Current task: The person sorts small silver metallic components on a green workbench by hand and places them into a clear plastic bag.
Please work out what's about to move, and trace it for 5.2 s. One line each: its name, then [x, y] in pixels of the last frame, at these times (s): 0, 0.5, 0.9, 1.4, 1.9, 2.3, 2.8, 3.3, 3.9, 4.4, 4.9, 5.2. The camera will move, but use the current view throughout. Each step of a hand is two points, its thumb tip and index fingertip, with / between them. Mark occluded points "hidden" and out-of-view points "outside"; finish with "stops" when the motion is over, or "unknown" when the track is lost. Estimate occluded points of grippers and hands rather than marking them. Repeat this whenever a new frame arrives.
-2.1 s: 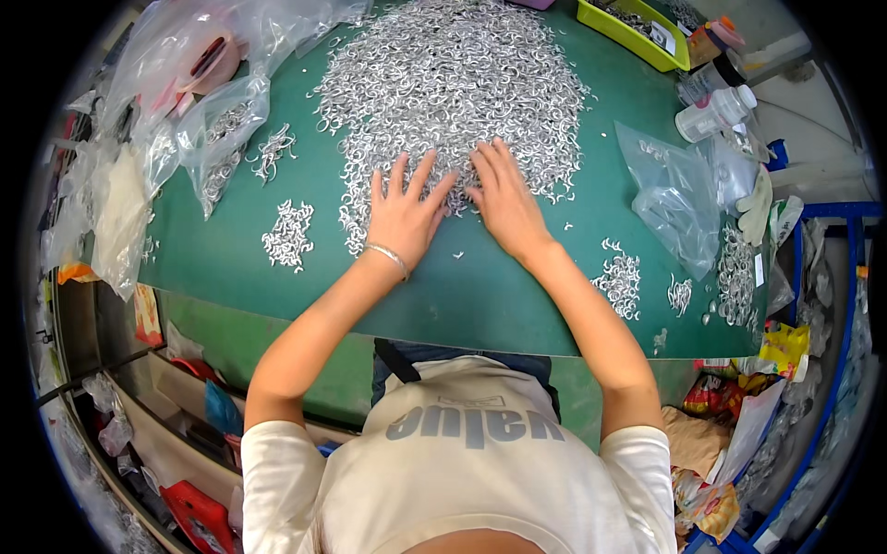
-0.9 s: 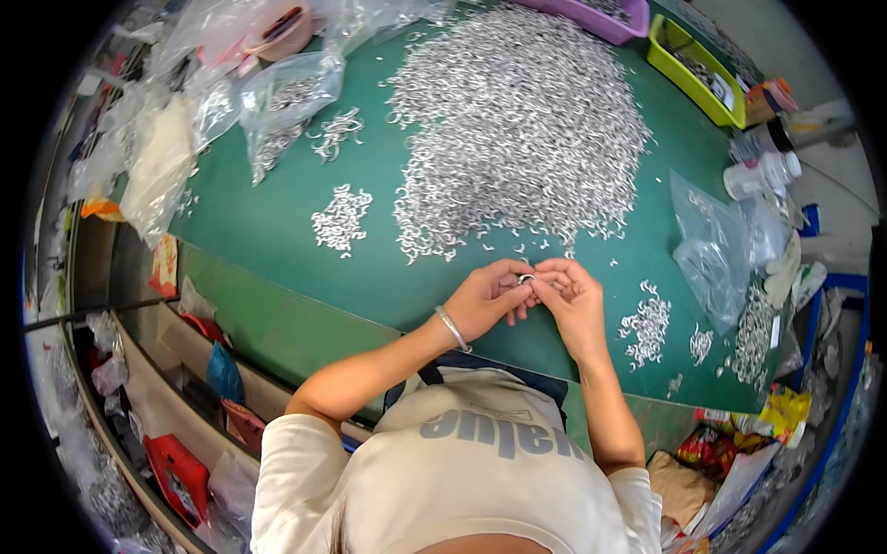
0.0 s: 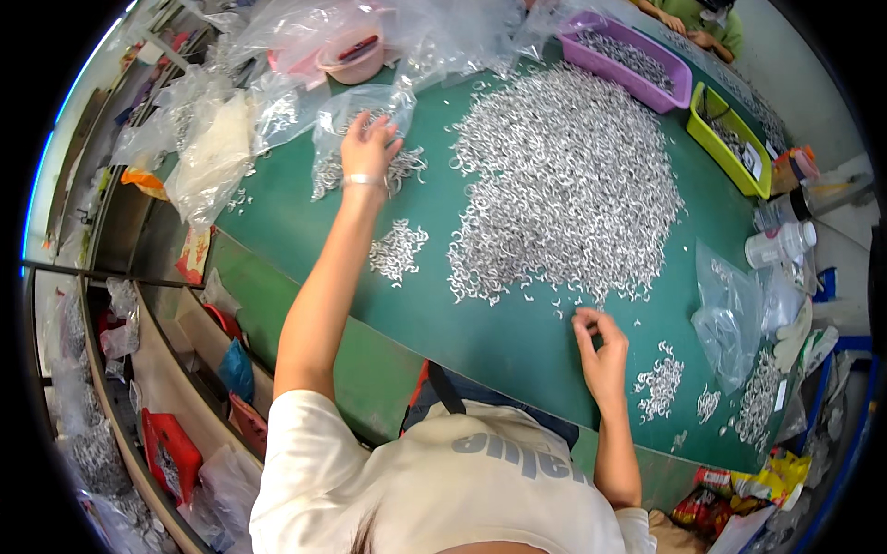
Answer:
thin silver metal piece: hidden hidden hidden hidden hidden hidden hidden [604, 285] [596, 296] [589, 300] [582, 291] [577, 273]
left hand: [388, 124]/[375, 111] [501, 283]/[510, 259] [502, 289]/[511, 271] [520, 290]/[528, 275] [524, 292]/[529, 282] [531, 274]/[532, 270] [522, 269]/[540, 256] [549, 265]/[555, 262] [555, 265]/[550, 263] [559, 255]/[558, 254] [542, 263]/[542, 252] [549, 261]/[554, 258]
right hand: [577, 325]/[580, 309] [545, 331]/[550, 292] [560, 288]/[577, 248] [555, 319]/[571, 279] [576, 319]/[587, 293] [581, 317]/[589, 298] [584, 272]/[593, 258] [605, 289]/[601, 272] [597, 300]/[599, 285] [596, 292]/[593, 284] [579, 291]/[579, 285] [576, 280]/[581, 270]

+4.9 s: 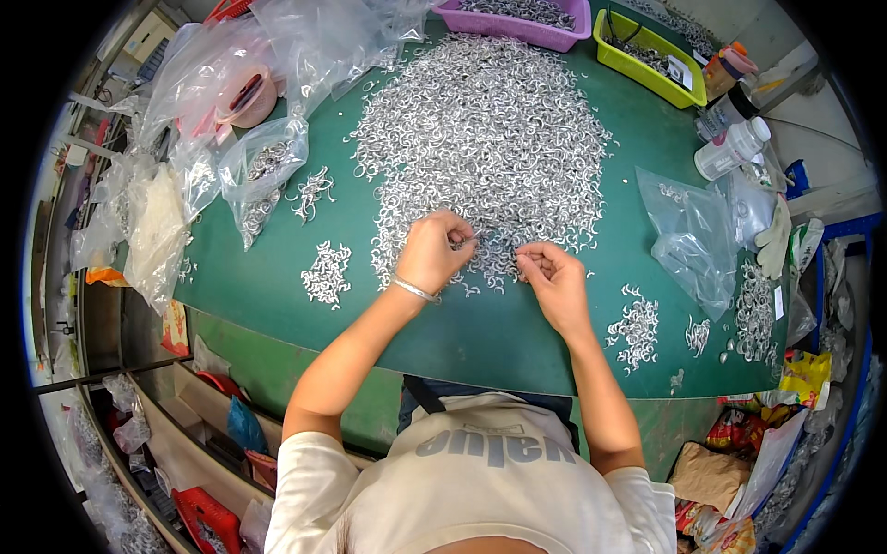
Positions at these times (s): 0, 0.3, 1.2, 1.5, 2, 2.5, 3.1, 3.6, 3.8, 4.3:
thin silver metal piece: [521, 258] [510, 241] [490, 253] [559, 271] [699, 340] hidden hidden hidden hidden hidden
left hand: [471, 242]/[468, 231] [478, 238]/[483, 234] [480, 256]/[486, 254] [335, 186]/[329, 192] [284, 199]/[280, 196] [454, 280]/[424, 211] [462, 284]/[478, 252] [451, 263]/[452, 230] [478, 265]/[470, 224] [358, 191]/[359, 181]
right hand: [518, 258]/[516, 253] [511, 248]/[513, 237] [493, 254]/[489, 245] [570, 265]/[566, 260] [706, 333]/[704, 331] [606, 306]/[617, 285] [533, 277]/[534, 260] [481, 226]/[485, 225] [502, 234]/[504, 235] [491, 259]/[490, 248]

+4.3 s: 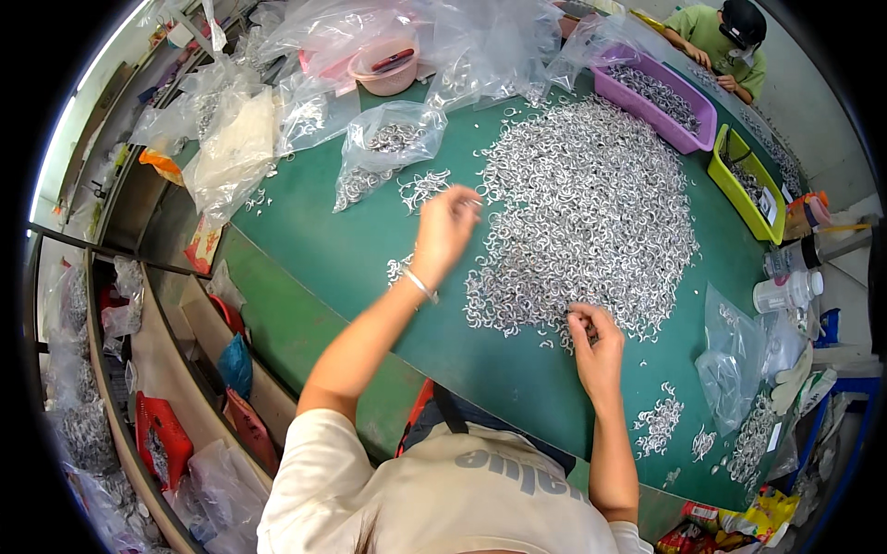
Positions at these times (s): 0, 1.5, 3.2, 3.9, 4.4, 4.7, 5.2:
small bunch of silver metal rings: hidden [522, 266] [558, 283] [538, 308] [523, 325] [525, 325] [539, 334]
tiny silver metal piece: hidden hidden [586, 286] [688, 424] [696, 316] [699, 318] [708, 303]
left hand: [473, 207]/[477, 198] [519, 260]/[535, 260] [572, 292]/[572, 283] [556, 292]/[563, 299] [540, 308]/[553, 303] [540, 311]/[553, 304] [547, 313]/[561, 311]
right hand: [572, 319]/[574, 309] [537, 266]/[537, 258] [586, 291]/[581, 281] [686, 421]/[685, 419] [687, 314]/[688, 311] [699, 318]/[697, 317] [718, 286]/[719, 283]

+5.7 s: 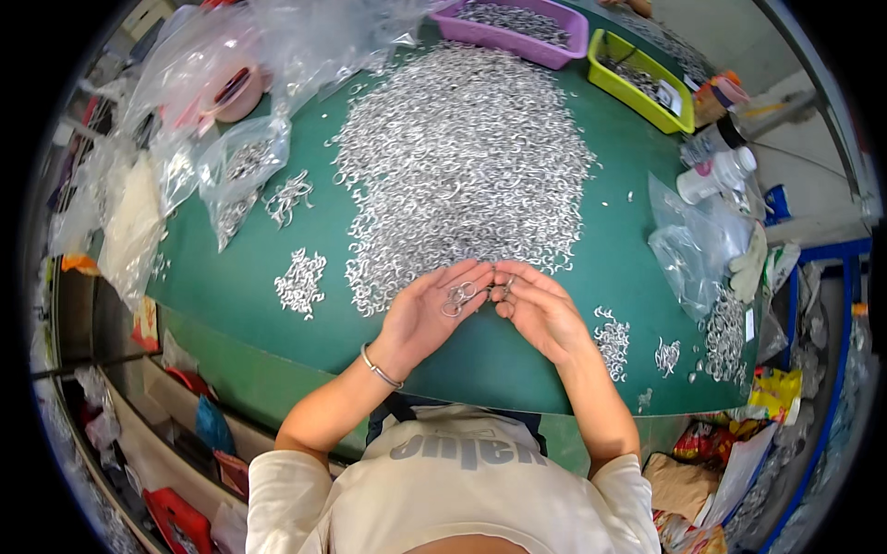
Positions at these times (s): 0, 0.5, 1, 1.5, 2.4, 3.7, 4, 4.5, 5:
small bunch of silver metal rings: [460, 296] [457, 305] [264, 167] hidden hidden hidden hidden hidden hidden
left hand: [443, 269]/[475, 261] [441, 278]/[474, 269] [254, 161]/[254, 153] [331, 196]/[321, 166] [423, 340]/[428, 297] [373, 271]/[373, 253] [369, 274]/[369, 261] [373, 267]/[370, 259] [401, 311]/[411, 299]
right hand: [515, 277]/[497, 262] [502, 297]/[492, 278] [467, 333]/[460, 320] [505, 304]/[505, 287] [459, 314]/[468, 269] [487, 302]/[504, 263] [495, 303]/[510, 265] [498, 306]/[507, 273] [453, 320]/[453, 294]

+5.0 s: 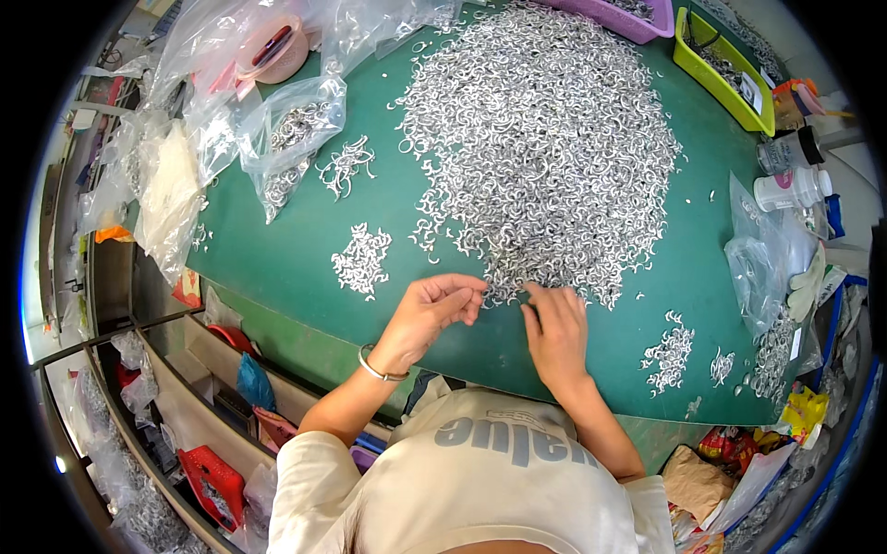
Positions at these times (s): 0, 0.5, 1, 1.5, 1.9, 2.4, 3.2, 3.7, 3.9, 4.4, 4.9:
long curved silver metal piece: hidden hidden hidden hidden hidden hidden hidden [563, 309] [525, 300] [329, 177] [340, 166]
left hand: [472, 298]/[483, 284] [542, 275]/[549, 254] [581, 211]/[600, 183] [574, 236]/[591, 206] [561, 235]/[578, 204] [524, 284]/[552, 252] [506, 297]/[524, 274] [549, 320]/[555, 304] [507, 290]/[511, 286] [333, 180]/[322, 165] [346, 182]/[336, 163]
right hand: [525, 308]/[529, 283] [599, 279]/[598, 272] [698, 209]/[700, 202] [688, 208]/[693, 208] [644, 204]/[659, 182] [523, 322]/[545, 277] [562, 298]/[565, 287] [574, 309]/[570, 298] [568, 320]/[566, 307] [587, 310]/[595, 291] [567, 310]/[592, 274]

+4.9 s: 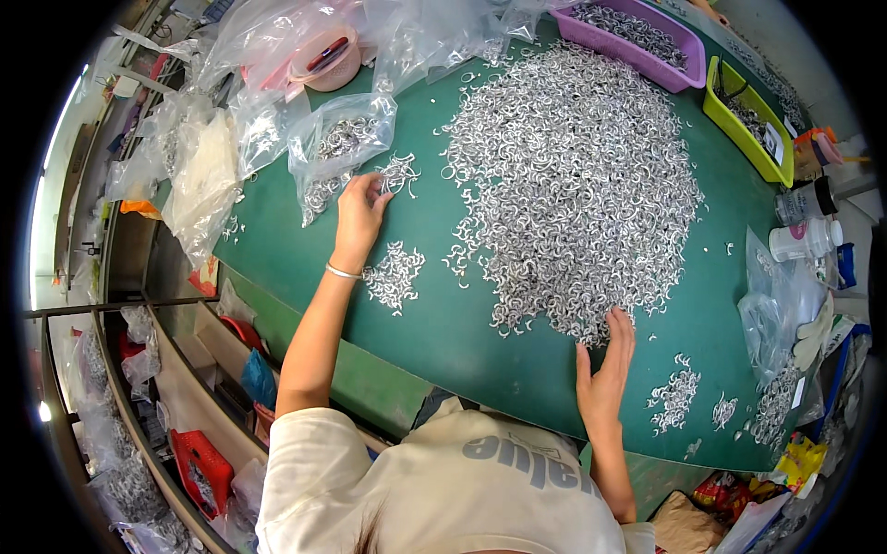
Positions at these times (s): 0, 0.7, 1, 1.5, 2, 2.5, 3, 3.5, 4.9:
left hand: [388, 196]/[381, 176] [518, 331]/[539, 311] [508, 352]/[528, 331] [518, 373]/[546, 357] [531, 379]/[559, 363] [523, 368]/[549, 342] [549, 377]/[573, 357] [558, 367]/[582, 351] [566, 388]/[592, 372]
right hand: [584, 347]/[611, 314] [591, 354]/[604, 325] [551, 386]/[559, 351] [569, 378]/[591, 345] [571, 388]/[579, 359] [607, 390]/[618, 366] [629, 380]/[644, 356] [607, 385]/[626, 360] [639, 388]/[648, 376]

